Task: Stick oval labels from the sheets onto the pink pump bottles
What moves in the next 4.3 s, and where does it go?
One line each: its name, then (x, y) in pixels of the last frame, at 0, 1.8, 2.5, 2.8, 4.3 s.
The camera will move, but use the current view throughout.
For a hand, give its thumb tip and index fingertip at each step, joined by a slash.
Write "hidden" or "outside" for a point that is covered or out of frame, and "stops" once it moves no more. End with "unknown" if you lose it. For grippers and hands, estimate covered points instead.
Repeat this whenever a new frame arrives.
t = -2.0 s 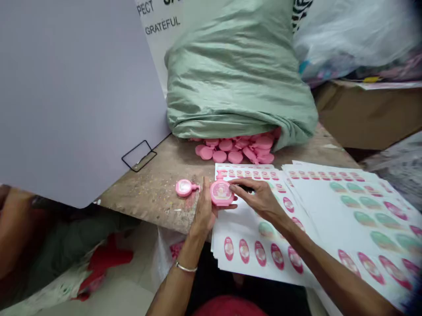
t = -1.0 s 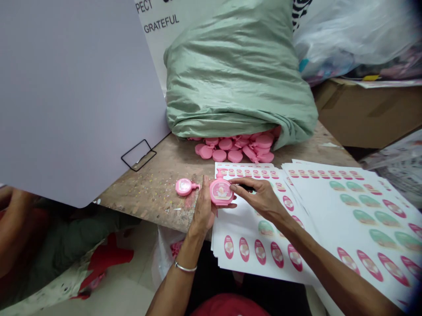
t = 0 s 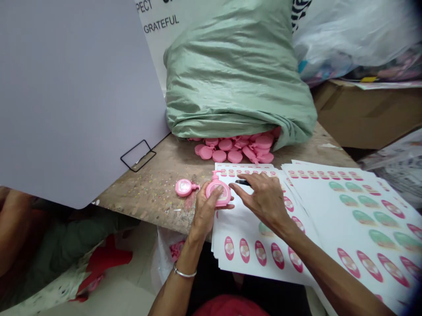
pink pump bottle: (218, 193) hidden hidden hidden (187, 198)
pink pump bottle: hidden outside hidden hidden (211, 210)
black tweezers: (242, 182) outside hidden hidden (284, 215)
partly used sticker sheet: (260, 227) hidden hidden hidden (255, 219)
pink oval label: (221, 192) hidden hidden hidden (186, 197)
right hand: (232, 185)/(236, 178) outside unknown

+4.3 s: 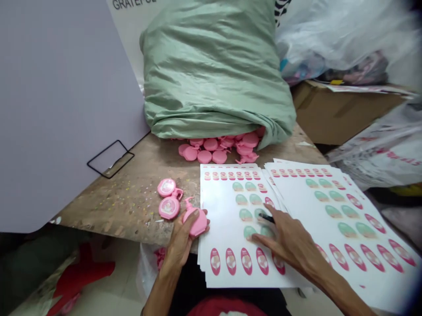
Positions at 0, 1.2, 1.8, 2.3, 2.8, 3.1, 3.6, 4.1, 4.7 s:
pink pump bottle: (195, 221) (188, 230) (208, 229) (207, 225) (200, 225) (207, 238) (216, 228) (220, 235) (220, 234)
black tweezers: (267, 218) (285, 271) hidden hidden hidden (246, 224) (245, 215) (247, 222) (249, 223)
partly used sticker sheet: (241, 224) (244, 219) (334, 246) (346, 228) (337, 222) stops
left hand: (200, 211)/(199, 208) (193, 218)/(192, 215) (215, 220)/(214, 217) (216, 215)/(214, 214) (207, 220)/(205, 212) (215, 231)/(212, 224) (226, 223)/(221, 218) (226, 227)/(225, 220) (226, 228)/(225, 221)
right hand: (256, 232)/(263, 206) (291, 268)/(279, 269) outside/(404, 281) outside/(404, 271) unknown

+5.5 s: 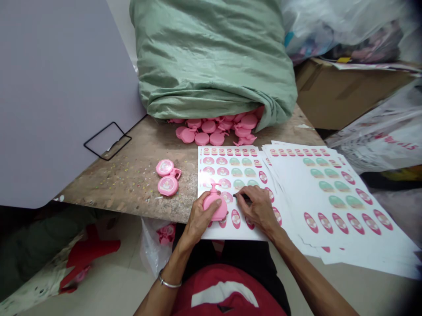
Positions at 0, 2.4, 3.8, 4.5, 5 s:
pink pump bottle: (215, 206) (213, 205) (165, 177) stops
pink pump bottle: hidden hidden (212, 156) (204, 181) (204, 182)
black tweezers: (243, 197) (234, 202) (222, 152) (224, 195) (223, 196)
pink oval label: (228, 197) (213, 204) (166, 175) stops
left hand: (221, 199)/(221, 194) (220, 200)/(217, 195) (189, 172)/(194, 174) (207, 173)/(208, 173) (205, 174)/(207, 175)
right hand: (238, 195)/(239, 199) (225, 203)/(223, 198) (209, 166)/(216, 150) (220, 192)/(222, 195) (215, 195)/(221, 195)

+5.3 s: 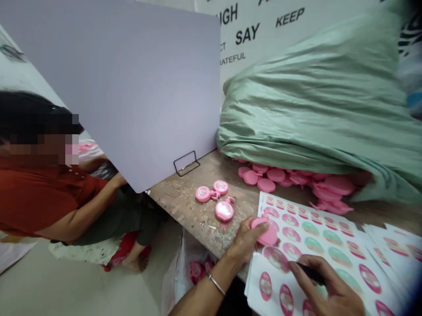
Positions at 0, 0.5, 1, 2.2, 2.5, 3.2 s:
pink pump bottle: (265, 231) (235, 227) (233, 229) (236, 228) (235, 228) (237, 241)
black tweezers: (310, 272) (279, 236) (264, 234) (265, 232) (264, 232) (263, 221)
pink oval label: (276, 258) (249, 228) (234, 228) (236, 228) (236, 229) (237, 240)
left hand: (271, 224)/(269, 223) (222, 207)/(236, 207) (219, 209)/(235, 209) (224, 208)/(237, 208) (235, 217)/(240, 210) (247, 247)/(246, 228)
right hand: (290, 264)/(298, 265) (260, 228)/(255, 221) (245, 227)/(242, 219) (248, 226)/(245, 219) (247, 227)/(244, 220) (243, 224)/(252, 208)

